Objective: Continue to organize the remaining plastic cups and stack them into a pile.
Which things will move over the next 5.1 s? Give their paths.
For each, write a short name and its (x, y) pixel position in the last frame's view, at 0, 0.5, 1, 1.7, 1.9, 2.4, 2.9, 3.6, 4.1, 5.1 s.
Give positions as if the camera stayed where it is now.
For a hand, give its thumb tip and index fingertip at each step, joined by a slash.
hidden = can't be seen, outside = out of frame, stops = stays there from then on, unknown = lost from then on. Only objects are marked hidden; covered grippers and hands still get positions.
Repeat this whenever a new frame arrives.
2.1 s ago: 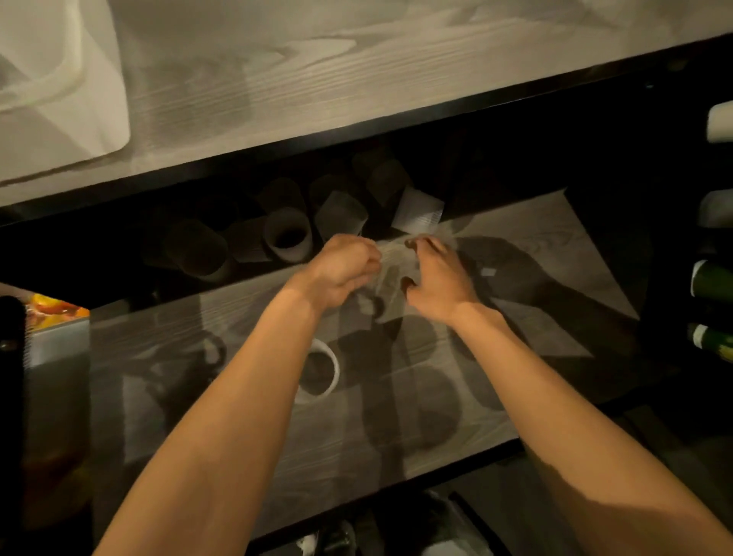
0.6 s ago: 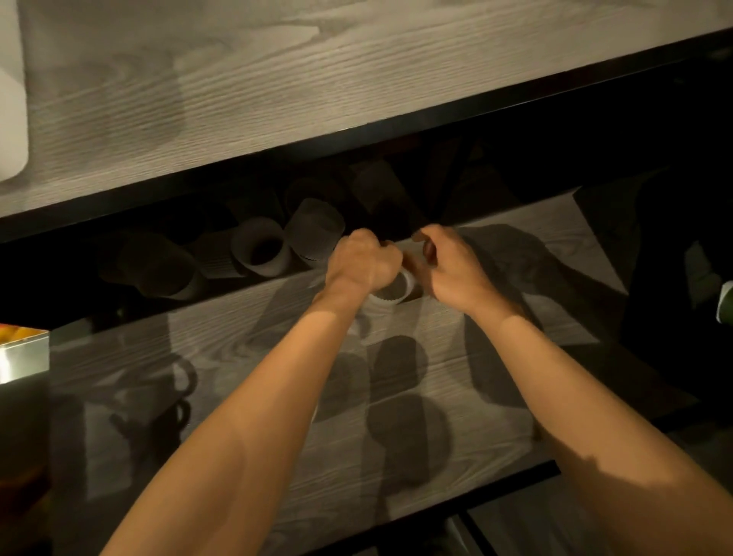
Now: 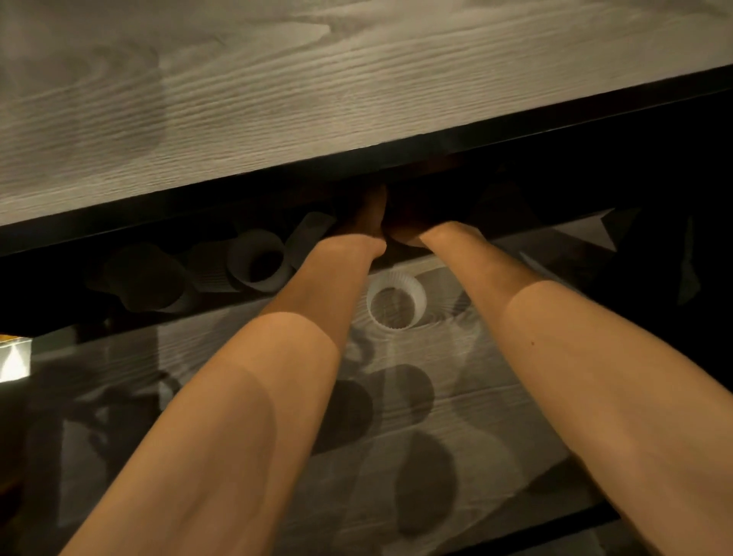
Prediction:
translucent ribbed plastic cup: (396, 300) (396, 300) (396, 300) (396, 300) (396, 300) (396, 300) (393, 311) (341, 356) (289, 406) hidden
translucent ribbed plastic cup: hidden hidden (422, 208) (457, 251) (447, 262) (423, 270) (397, 309) (316, 382) (220, 480) (243, 463)
translucent ribbed plastic cup: hidden hidden (397, 252) (398, 268) (406, 272) (405, 299) (396, 335) (294, 467) outside hidden

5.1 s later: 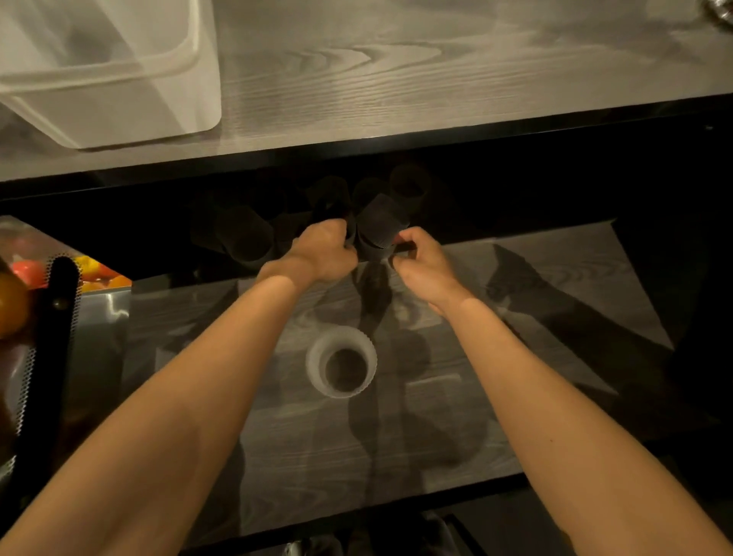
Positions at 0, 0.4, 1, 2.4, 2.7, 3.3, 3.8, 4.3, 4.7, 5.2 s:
translucent ribbed plastic cup: (381, 220) (380, 223) (392, 250) (399, 270) (399, 270) (399, 270) (399, 270) hidden hidden hidden
translucent ribbed plastic cup: (408, 186) (408, 186) (408, 186) hidden (417, 192) (401, 253) (401, 261) stops
translucent ribbed plastic cup: (370, 193) (370, 193) (370, 193) (370, 193) (370, 193) (370, 193) (370, 193) (370, 193) (372, 194) (410, 184)
left hand: (348, 249)/(350, 245) (364, 227)/(359, 238) (376, 260)/(378, 243) (408, 198)/(413, 204) (412, 191)/(401, 181) (382, 271)/(388, 244) (379, 260)/(378, 244) (366, 215)/(358, 178) (362, 214)/(355, 192) (389, 186)/(388, 177)
right hand: (394, 259)/(393, 238) (391, 237)/(392, 221) (392, 265)/(400, 243) (406, 208)/(421, 189) (428, 207)/(443, 184) (418, 278)/(418, 237) (433, 273)/(431, 234) (390, 219)/(396, 201) (390, 206)/(394, 191) (420, 201)/(426, 182)

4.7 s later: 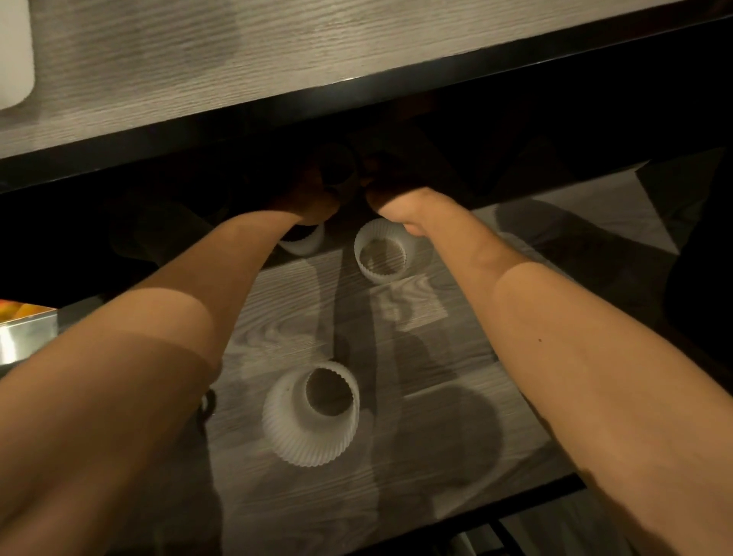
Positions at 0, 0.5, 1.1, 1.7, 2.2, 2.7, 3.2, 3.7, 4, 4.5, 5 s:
translucent ribbed plastic cup: (384, 250) (384, 250) (384, 250) (384, 250) hidden hidden hidden hidden hidden (325, 307) hidden
translucent ribbed plastic cup: (337, 169) (381, 156) (376, 281) (366, 281) (306, 312) (306, 312) (306, 312) (306, 312) (293, 333) (276, 363) hidden
translucent ribbed plastic cup: (300, 235) (300, 235) (300, 235) (300, 235) (274, 222) (280, 228) (311, 193) (336, 239) (342, 262) (318, 302) (314, 317)
left hand: (329, 195)/(317, 166) (356, 158)/(355, 144) (361, 222)/(366, 221) (350, 243)/(361, 245) (314, 228)/(307, 251) (278, 249)/(269, 259) (319, 217)/(287, 238) (342, 273)/(302, 213) (342, 304)/(311, 232) (305, 344)/(301, 298) (157, 273)/(149, 292)
right hand: (363, 181)/(368, 159) (399, 173)/(406, 147) (407, 213)/(400, 217) (409, 221)/(403, 233) (384, 223)/(386, 234) (326, 235)/(338, 252) (332, 210)/(362, 190) (360, 266)/(363, 216) (366, 294)/(369, 233) (369, 322)/(336, 301) (236, 241)/(248, 258)

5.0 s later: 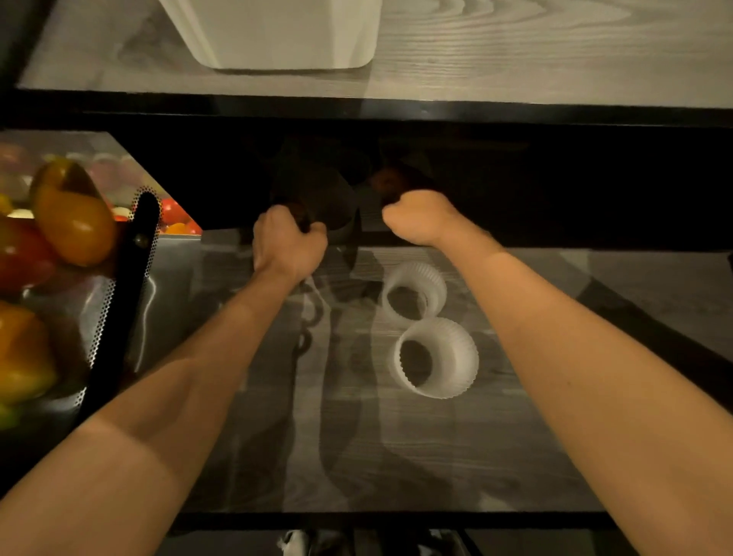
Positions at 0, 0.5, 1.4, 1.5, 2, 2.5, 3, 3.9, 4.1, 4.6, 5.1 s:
translucent ribbed plastic cup: (326, 204) (329, 235) (343, 266) (343, 266) (343, 266) (343, 266) hidden hidden hidden hidden hidden
translucent ribbed plastic cup: hidden hidden (378, 204) (382, 203) (345, 213) (332, 261) (329, 268) (329, 268) (329, 268) hidden hidden
translucent ribbed plastic cup: (290, 189) (290, 189) (290, 189) (290, 189) (290, 189) (290, 189) (295, 212) (325, 231) (332, 244) (337, 260) (337, 260)
translucent ribbed plastic cup: (410, 176) (410, 176) (410, 176) (410, 176) (410, 176) (410, 176) (410, 176) (410, 176) (410, 176) (410, 176) (377, 176)
left hand: (314, 219)/(305, 232) (310, 229)/(298, 229) (365, 213)/(358, 195) (374, 217)/(360, 219) (350, 243)/(328, 223) (319, 280)/(302, 228) (281, 219)/(268, 213) (308, 239)/(287, 213) (323, 270)/(304, 226) (314, 220)/(313, 230) (352, 184)/(343, 160)
right hand: (387, 211)/(390, 228) (354, 222)/(370, 239) (392, 222)/(391, 222) (395, 218)/(389, 217) (356, 242)/(370, 227) (367, 274)/(359, 230) (303, 213)/(308, 176) (343, 247)/(348, 225) (347, 270)/(351, 230) (393, 203)/(418, 194) (372, 184)/(388, 159)

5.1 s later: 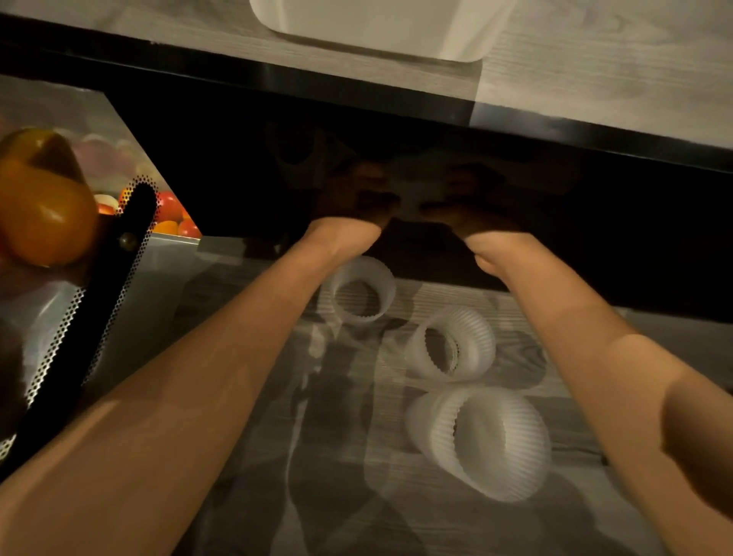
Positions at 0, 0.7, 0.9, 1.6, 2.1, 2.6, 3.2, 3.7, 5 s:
translucent ribbed plastic cup: (415, 199) (379, 193) (380, 198) (392, 176) (402, 190) (408, 251) (408, 251) (408, 251) hidden
translucent ribbed plastic cup: (378, 202) (379, 219) (380, 228) (392, 206) (399, 221) (404, 254) (404, 254) hidden hidden
translucent ribbed plastic cup: (437, 177) (437, 177) (437, 177) (437, 177) (437, 177) (437, 177) (439, 185) (419, 234) (400, 259)
left hand: (392, 206)/(383, 177) (374, 205)/(362, 192) (368, 216)/(358, 195) (375, 206)/(365, 182) (392, 205)/(391, 190) (409, 184)/(408, 183) (422, 158)/(420, 146) (391, 224)/(399, 204) (305, 196)/(296, 200)
right hand: (415, 208)/(433, 183) (388, 221)/(388, 204) (392, 222)/(393, 201) (402, 212)/(411, 181) (408, 211)/(419, 188) (458, 208)/(458, 197) (467, 176)/(465, 176) (439, 251)/(439, 264) (351, 209)/(342, 164)

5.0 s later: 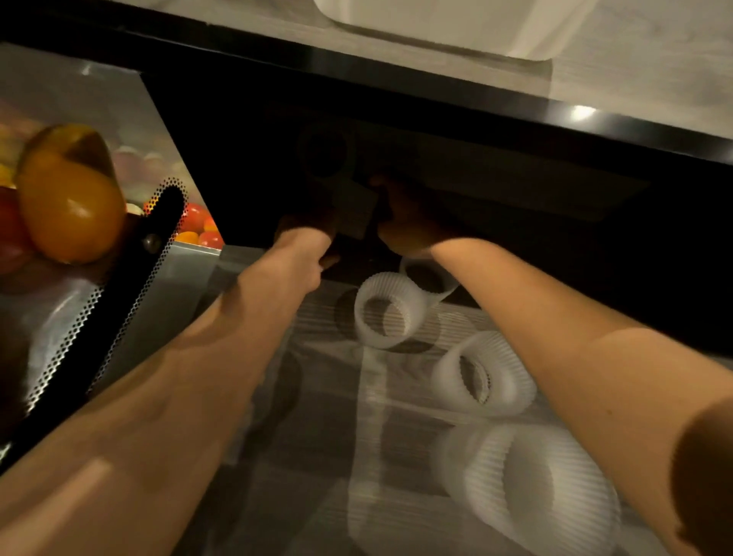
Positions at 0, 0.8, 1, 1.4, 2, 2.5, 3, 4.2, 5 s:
translucent ribbed plastic cup: (353, 210) (444, 244) (438, 254) (432, 272) stops
translucent ribbed plastic cup: (326, 152) (326, 152) (326, 152) (326, 152) (340, 175) (351, 219) (353, 179) (347, 226) (454, 240)
translucent ribbed plastic cup: hidden hidden hidden hidden (336, 205) (347, 234) (340, 233) (347, 252) (450, 260)
left hand: (332, 209)/(321, 213) (415, 270)/(408, 257) (401, 279)/(396, 276) (329, 202)/(315, 192) (308, 161)/(314, 161) (333, 186)/(333, 206) (334, 142)/(330, 148) (343, 261)/(335, 228) (442, 259)/(401, 264)
right hand: (379, 224)/(371, 179) (445, 278)/(452, 255) (441, 288)/(458, 240) (422, 227)/(421, 194) (367, 152)/(355, 174) (355, 197)/(354, 206) (368, 176)/(365, 163) (354, 253)/(355, 213) (461, 276)/(501, 297)

